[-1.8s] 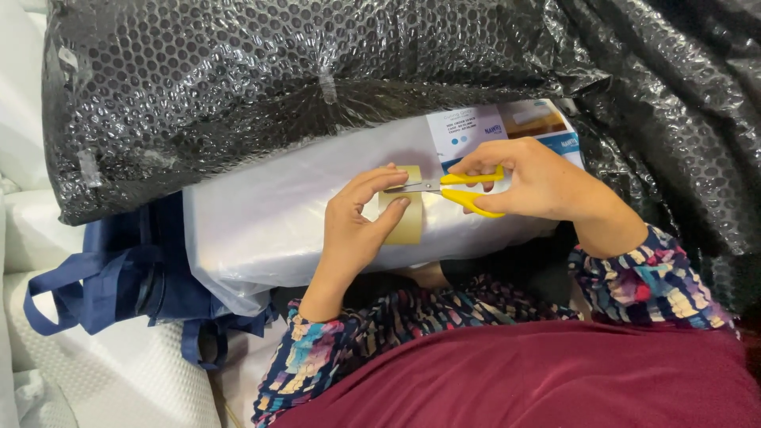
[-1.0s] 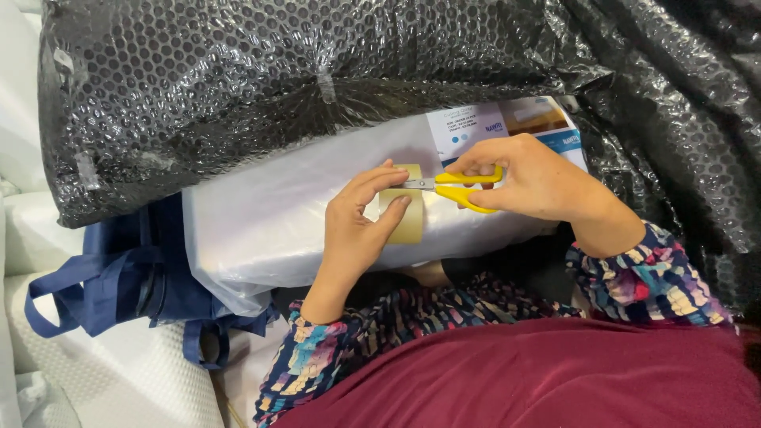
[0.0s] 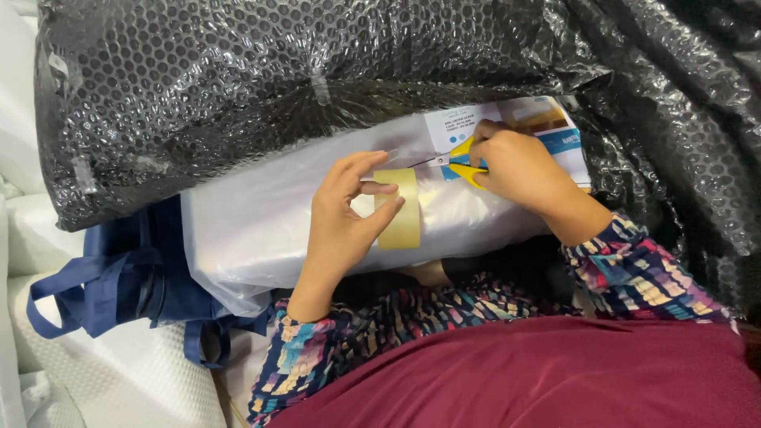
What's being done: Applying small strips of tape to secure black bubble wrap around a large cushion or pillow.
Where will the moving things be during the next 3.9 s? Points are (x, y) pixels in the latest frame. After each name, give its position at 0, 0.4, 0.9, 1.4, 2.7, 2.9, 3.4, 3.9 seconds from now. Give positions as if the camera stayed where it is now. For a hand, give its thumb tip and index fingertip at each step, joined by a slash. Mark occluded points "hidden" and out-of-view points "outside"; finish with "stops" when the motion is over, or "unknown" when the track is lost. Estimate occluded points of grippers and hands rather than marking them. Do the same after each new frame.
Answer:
roll of clear tape: (396, 209) (396, 209) (395, 208) (386, 195) (368, 181) (376, 184) (377, 195) (377, 195)
small strip of clear tape: (391, 155) (387, 151) (381, 146) (351, 117) (327, 111) (306, 122) (365, 165) (515, 121)
left hand: (398, 199)/(383, 153) (398, 198)/(379, 152) (399, 193)/(375, 148) (389, 180)/(341, 123) (362, 162)/(318, 119) (340, 169)/(297, 129) (365, 214)/(359, 180) (451, 208)/(460, 184)
right hand: (474, 179)/(479, 171) (474, 185)/(469, 166) (409, 197)/(411, 196) (397, 168)/(399, 169) (381, 212)/(388, 151) (381, 210)/(376, 153) (385, 187)/(378, 157) (544, 106)/(533, 115)

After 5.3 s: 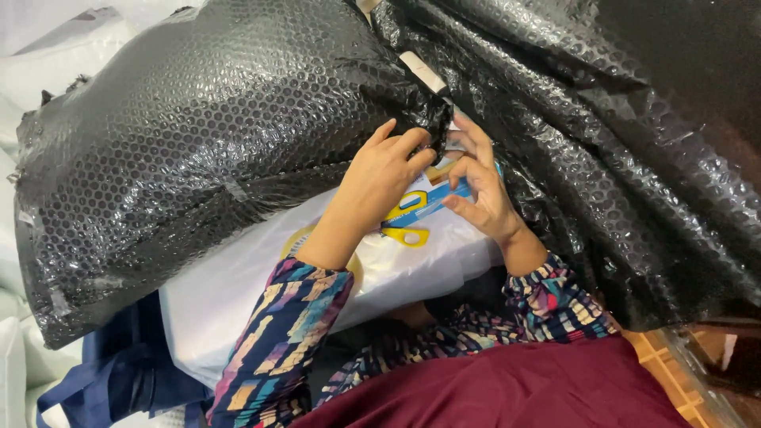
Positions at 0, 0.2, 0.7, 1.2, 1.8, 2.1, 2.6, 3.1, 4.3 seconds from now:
small strip of clear tape: hidden hidden (420, 124) (415, 117) (416, 108) (434, 95) (392, 99) (388, 105) (381, 116)
left hand: (411, 169)/(426, 159) (408, 160)/(426, 155) (411, 135)/(406, 121) (381, 145)/(357, 135) (376, 122)/(365, 126) (373, 118)/(364, 124) (370, 126)/(361, 115) (369, 123)/(358, 103) (370, 111)/(380, 114)
right hand: (440, 200)/(456, 188) (423, 206)/(447, 190) (424, 149)/(450, 148) (432, 116)/(451, 118) (431, 102)/(451, 111) (450, 99)/(463, 93) (420, 99)/(417, 93) (415, 116)/(406, 102) (388, 135)/(381, 122)

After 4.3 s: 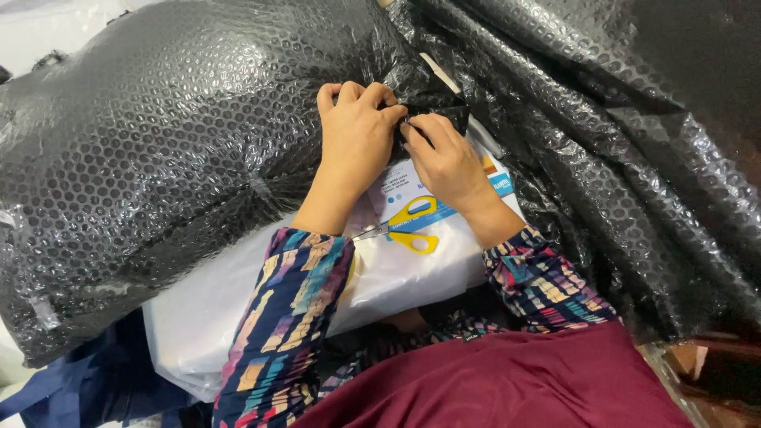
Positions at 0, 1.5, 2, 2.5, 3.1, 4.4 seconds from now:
roll of clear tape: (333, 264) (333, 264) (333, 264) (333, 264) (333, 264) (323, 278)
pillow in black bubble wrap: (219, 147) (220, 141) (222, 140) (223, 144) (214, 168) (214, 168)
small strip of clear tape: (403, 119) hidden hidden (401, 90) stops
left hand: (393, 113)/(402, 116) (401, 139)/(396, 109) (409, 139)/(403, 92) (309, 145)/(304, 114) (265, 297)/(255, 278) (311, 272)/(300, 258)
right hand: (411, 138)/(405, 125) (438, 111)/(456, 94) (475, 88)/(447, 80) (446, 94)/(455, 92) (374, 237)/(375, 222) (315, 276)/(313, 264)

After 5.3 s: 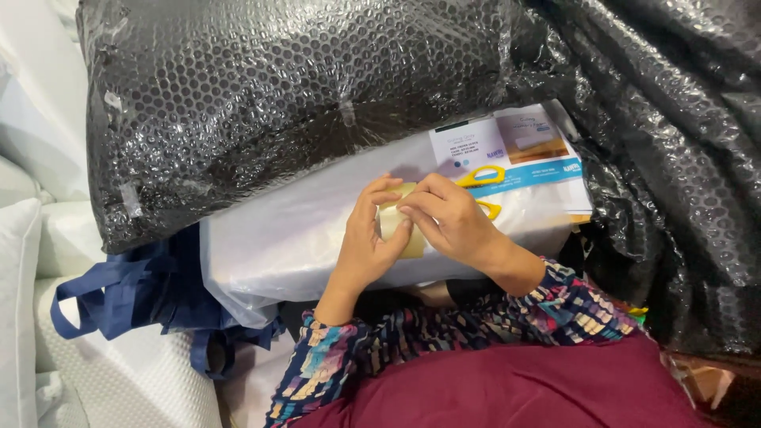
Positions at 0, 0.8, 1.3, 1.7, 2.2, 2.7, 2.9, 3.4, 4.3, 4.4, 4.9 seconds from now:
roll of clear tape: (402, 221) (381, 225) (379, 226) (379, 226) (385, 229) stops
small strip of clear tape: hidden (450, 149) (405, 175) (471, 143) (436, 155) (206, 178) (174, 168) (176, 165) (183, 161) (188, 162) (196, 161)
left hand: (411, 221)/(402, 199) (401, 249)/(364, 201) (390, 232)/(383, 207) (385, 241)/(379, 205) (210, 208)/(186, 199) (198, 166)/(181, 168) (194, 160)/(176, 158) (189, 161)/(173, 155) (182, 155)/(173, 157) (183, 154)/(183, 148) (247, 182)/(217, 154)
right hand: (405, 207)/(404, 208) (468, 123)/(460, 143) (418, 159)/(411, 172) (501, 135)/(479, 145) (444, 138)/(444, 142) (210, 165)/(232, 165) (175, 160)/(190, 151) (183, 169)/(198, 147) (251, 195)/(218, 169) (257, 197)/(227, 172) (408, 198)/(362, 176)

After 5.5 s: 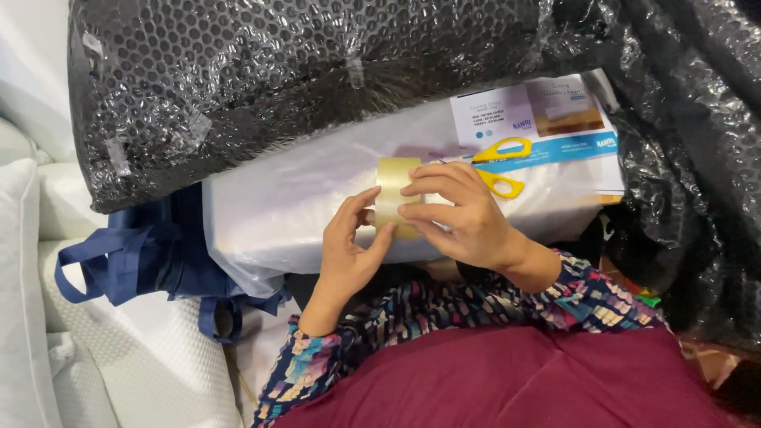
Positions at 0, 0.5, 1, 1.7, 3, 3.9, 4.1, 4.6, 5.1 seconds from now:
left hand: (392, 224)/(377, 188) (409, 225)/(392, 187) (409, 226)/(394, 190) (397, 219)/(393, 219) (406, 223)/(386, 207) (418, 225)/(395, 220) (418, 230)/(393, 220) (421, 234)/(407, 198) (402, 198)/(403, 216)
right hand: (405, 219)/(402, 213) (413, 203)/(413, 202) (410, 197)/(412, 195) (413, 222)/(411, 184) (396, 210)/(396, 211) (403, 189)/(393, 189) (402, 186)/(396, 186) (436, 163)/(424, 159) (504, 189)/(505, 179)

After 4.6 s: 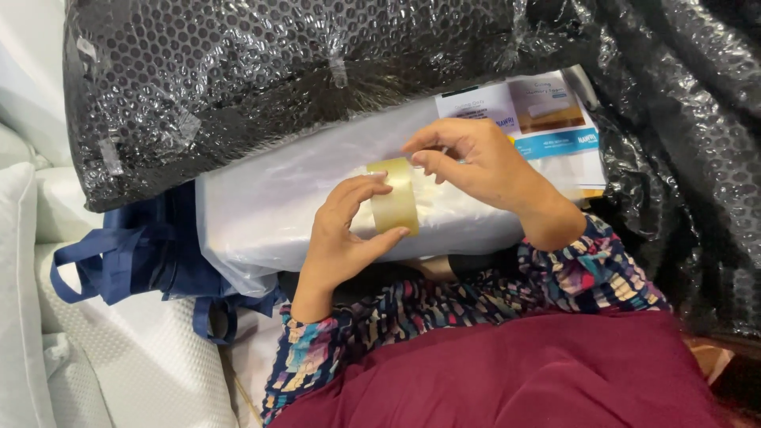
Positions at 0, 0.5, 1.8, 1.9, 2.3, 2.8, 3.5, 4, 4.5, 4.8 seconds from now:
yellow-handled scissors: (467, 161) (468, 163) (443, 190) (443, 189) (443, 188) (466, 172) (464, 151) (472, 155) stops
roll of clear tape: (391, 199) (394, 200) (394, 199) (393, 199) (393, 200) (389, 200) (328, 191) (331, 195) (352, 188) (352, 188)
small strip of clear tape: hidden hidden hidden hidden hidden (372, 152) (272, 136) (251, 158) (361, 174) (441, 162)
left hand: (405, 227)/(389, 192) (386, 193)/(387, 210) (389, 194)/(395, 175) (389, 194)/(395, 174) (391, 193)/(397, 172) (383, 194)/(371, 149) (317, 182)/(260, 125) (317, 210)/(234, 157) (343, 256)/(348, 178) (390, 224)/(426, 169)
right hand: (417, 157)/(406, 154) (489, 185)/(490, 175) (462, 212)/(440, 175) (462, 210)/(438, 173) (468, 202)/(441, 173) (486, 187)/(464, 163) (473, 174)/(470, 151) (351, 217)/(338, 199) (373, 198)/(369, 194) (433, 174)/(426, 184)

